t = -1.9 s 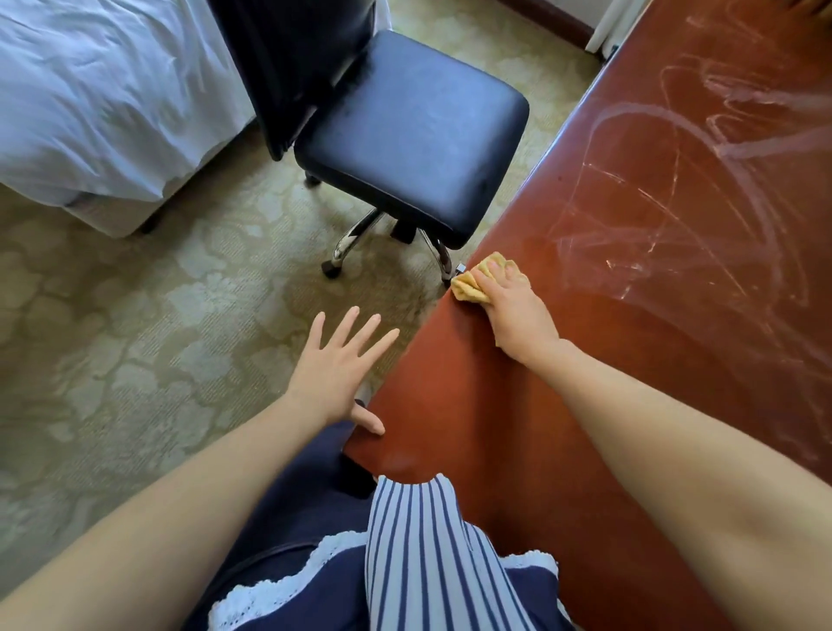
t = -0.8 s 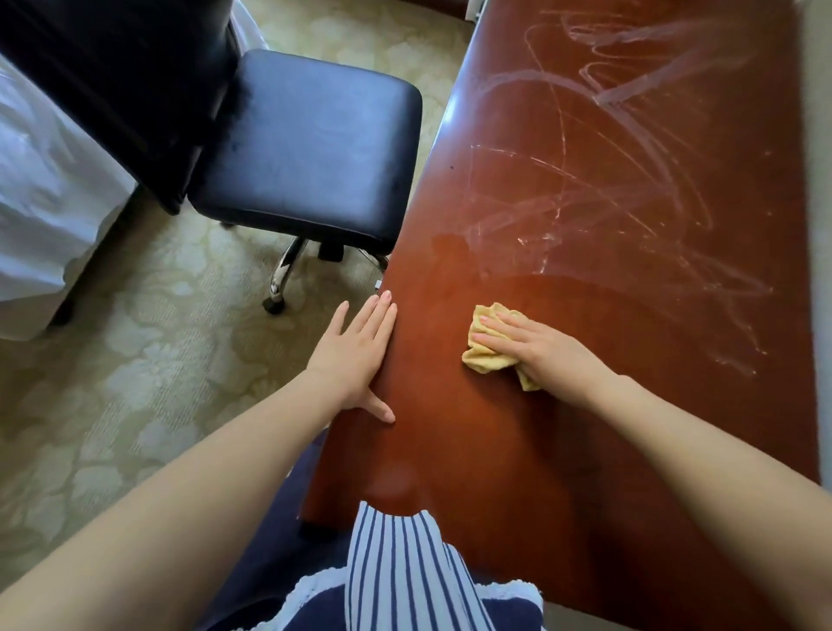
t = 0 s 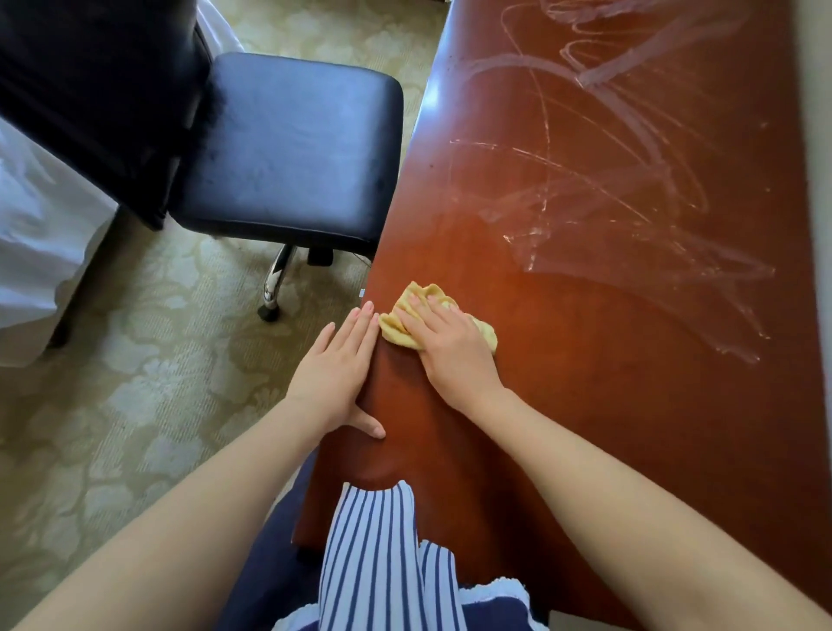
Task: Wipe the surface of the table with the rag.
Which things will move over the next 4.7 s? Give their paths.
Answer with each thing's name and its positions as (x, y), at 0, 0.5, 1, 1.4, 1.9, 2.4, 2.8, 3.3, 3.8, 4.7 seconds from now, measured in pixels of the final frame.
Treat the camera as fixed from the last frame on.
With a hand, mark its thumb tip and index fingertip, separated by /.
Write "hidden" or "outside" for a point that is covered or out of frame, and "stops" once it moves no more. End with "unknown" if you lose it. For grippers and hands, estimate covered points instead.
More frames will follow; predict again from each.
yellow rag: (426, 320) (533, 329) (473, 214) (401, 270) (590, 382) (506, 347) (381, 467) (600, 519) (808, 466) (662, 506)
left hand: (389, 432)/(373, 304) (389, 434)/(376, 307) (389, 432)/(377, 306) (385, 427)/(370, 303) (388, 434)/(377, 310) (351, 366)/(387, 311) (379, 342)/(408, 308) (497, 431)/(559, 351) (551, 429)/(613, 334) (551, 430)/(611, 336)
right hand: (422, 336)/(399, 309) (565, 343)/(525, 320) (462, 222)/(452, 197) (391, 281)/(374, 255) (587, 394)/(582, 352) (485, 345)/(489, 321) (349, 512)/(347, 453) (581, 556)/(604, 496) (790, 466)/(799, 451) (642, 531)/(664, 484)

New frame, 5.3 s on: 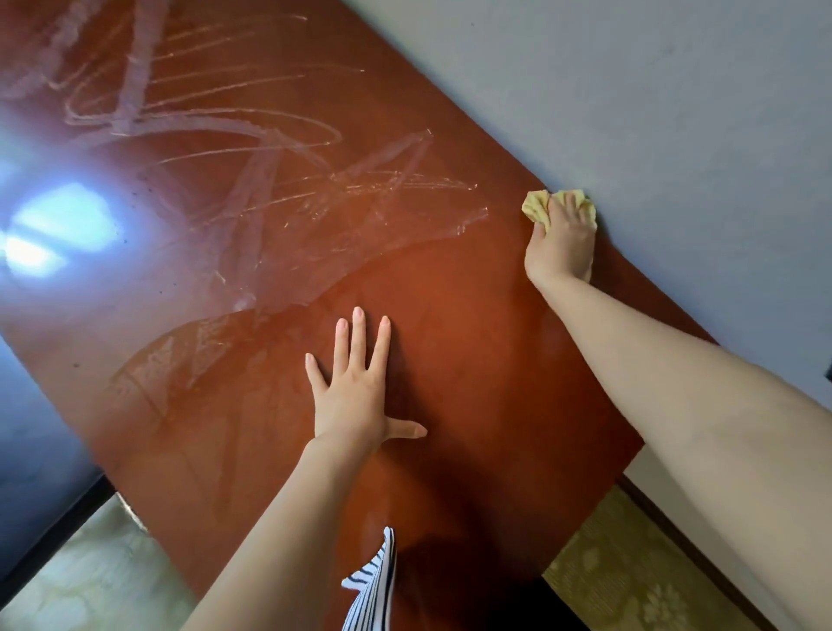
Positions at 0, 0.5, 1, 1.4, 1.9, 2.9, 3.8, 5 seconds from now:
yellow rag: (560, 217) (448, 280) (550, 341) (534, 192) (398, 261) (509, 206) (551, 346) (549, 376)
right hand: (544, 219)/(554, 193) (430, 301)/(418, 270) (554, 373)/(546, 324) (520, 208)/(525, 175) (393, 282)/(378, 244) (502, 215)/(492, 189) (561, 379)/(548, 343) (550, 405)/(541, 369)

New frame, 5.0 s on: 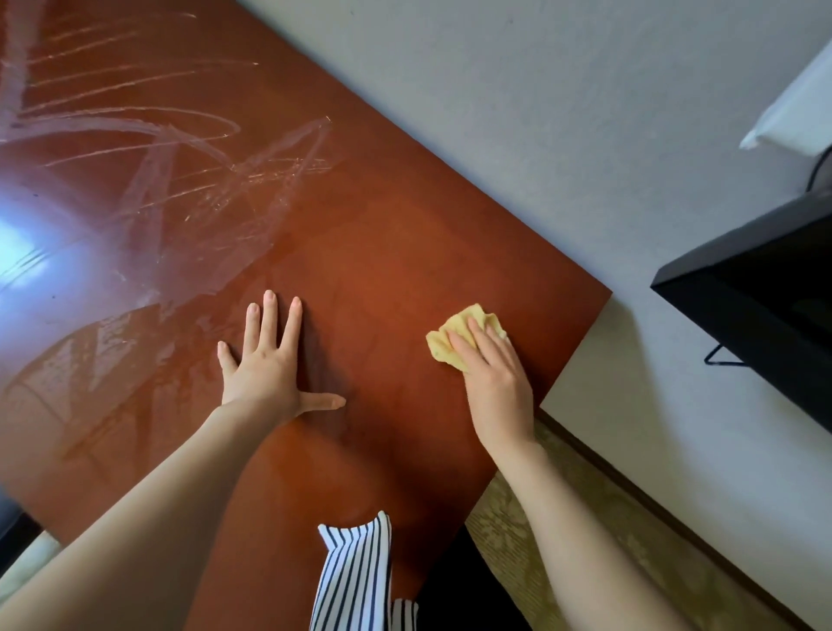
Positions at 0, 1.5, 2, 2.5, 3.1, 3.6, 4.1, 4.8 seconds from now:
yellow rag: (465, 338) (410, 371) (336, 216) (222, 337) (356, 232) (217, 269) (299, 371) (123, 301)
left hand: (350, 402)/(292, 294) (282, 400)/(259, 354) (188, 407)/(144, 374) (178, 408)/(131, 378) (170, 412)/(128, 383) (175, 411)/(134, 381) (169, 412)/(131, 381) (168, 413)/(127, 383)
right hand: (471, 366)/(458, 332) (440, 385)/(392, 370) (340, 232)/(324, 204) (224, 370)/(191, 342) (381, 259)/(349, 229) (193, 297)/(185, 259) (318, 400)/(274, 384) (109, 330)/(87, 303)

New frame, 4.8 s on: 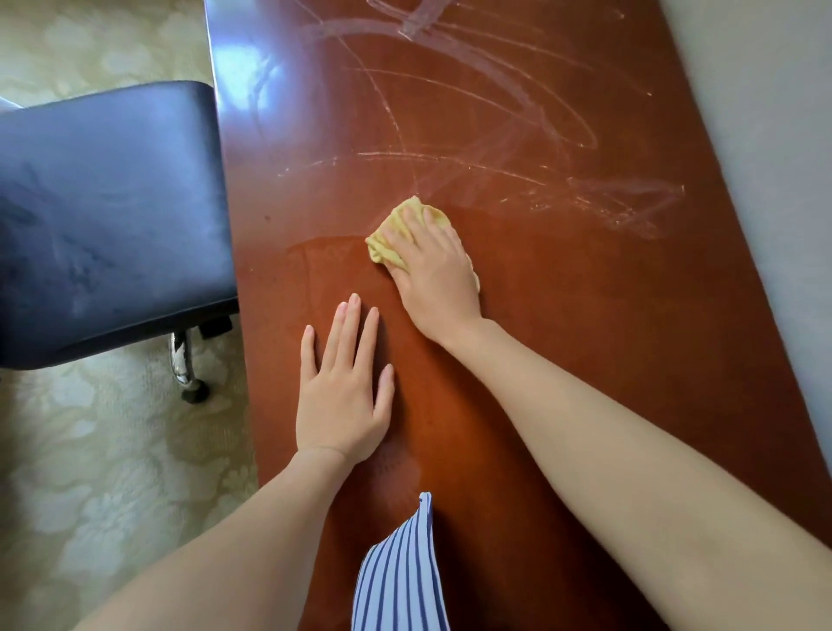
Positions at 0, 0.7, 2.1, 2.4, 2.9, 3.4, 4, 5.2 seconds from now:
yellow rag: (412, 238) (525, 321) (254, 419) (317, 323) (442, 300) (295, 338) (461, 306) (498, 358)
left hand: (387, 361)/(368, 307) (388, 362)/(360, 307) (253, 383)/(261, 406) (303, 286)/(329, 300) (341, 231)/(377, 223) (241, 245)/(290, 223) (248, 283)/(303, 210) (322, 282)/(367, 197)
right hand: (389, 255)/(385, 219) (522, 348)/(510, 310) (253, 397)/(323, 357) (312, 315)/(344, 294) (392, 300)/(430, 293) (249, 349)/(273, 319) (452, 284)/(481, 286) (467, 377)/(483, 338)

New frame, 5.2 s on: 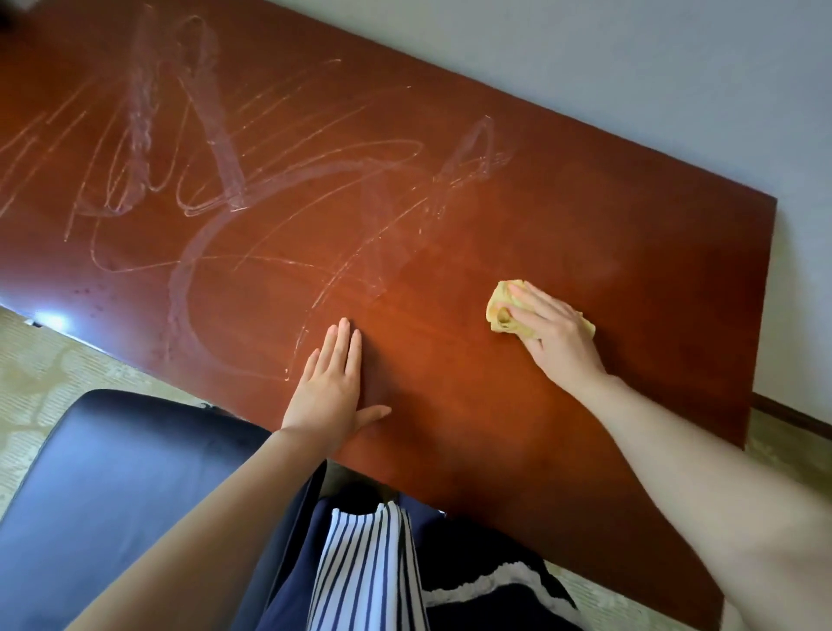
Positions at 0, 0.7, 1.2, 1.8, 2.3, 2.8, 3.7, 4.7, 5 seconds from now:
yellow rag: (526, 311) (388, 304) (516, 336) (561, 172) (485, 210) (569, 243) (472, 195) (495, 96) (443, 147)
left hand: (393, 399)/(352, 321) (334, 351)/(349, 332) (439, 305)/(425, 259) (455, 263)/(441, 231) (451, 260)/(440, 239) (449, 267)/(438, 244) stops
right hand: (524, 340)/(506, 311) (377, 323)/(354, 304) (523, 361)/(491, 334) (545, 173)/(547, 157) (476, 226)/(463, 204) (567, 269)/(552, 239) (468, 214)/(447, 192) (485, 94)/(480, 83) (442, 163)/(421, 144)

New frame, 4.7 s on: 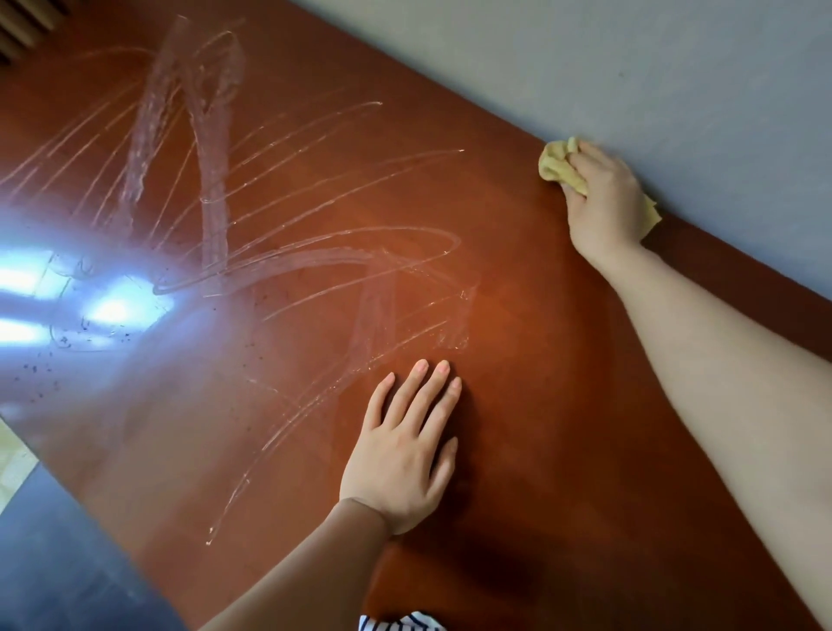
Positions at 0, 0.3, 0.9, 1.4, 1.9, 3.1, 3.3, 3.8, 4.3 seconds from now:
yellow rag: (585, 178) (489, 248) (589, 313) (577, 195) (529, 408) (534, 354) (517, 409) (477, 532) (425, 418)
left hand: (452, 437)/(454, 378) (449, 435)/(451, 378) (450, 436)/(452, 381) (449, 436)/(451, 381) (450, 436)/(450, 380) (455, 430)/(453, 377) (457, 433)/(455, 376) (427, 439)/(445, 381) (321, 440)/(309, 390)
right hand: (570, 176)/(568, 155) (483, 269)/(460, 239) (604, 338)/(554, 311) (556, 199)/(557, 177) (524, 426)/(488, 392) (522, 371)/(508, 340) (507, 427)/(491, 390) (463, 546)/(441, 509) (437, 418)/(394, 408)

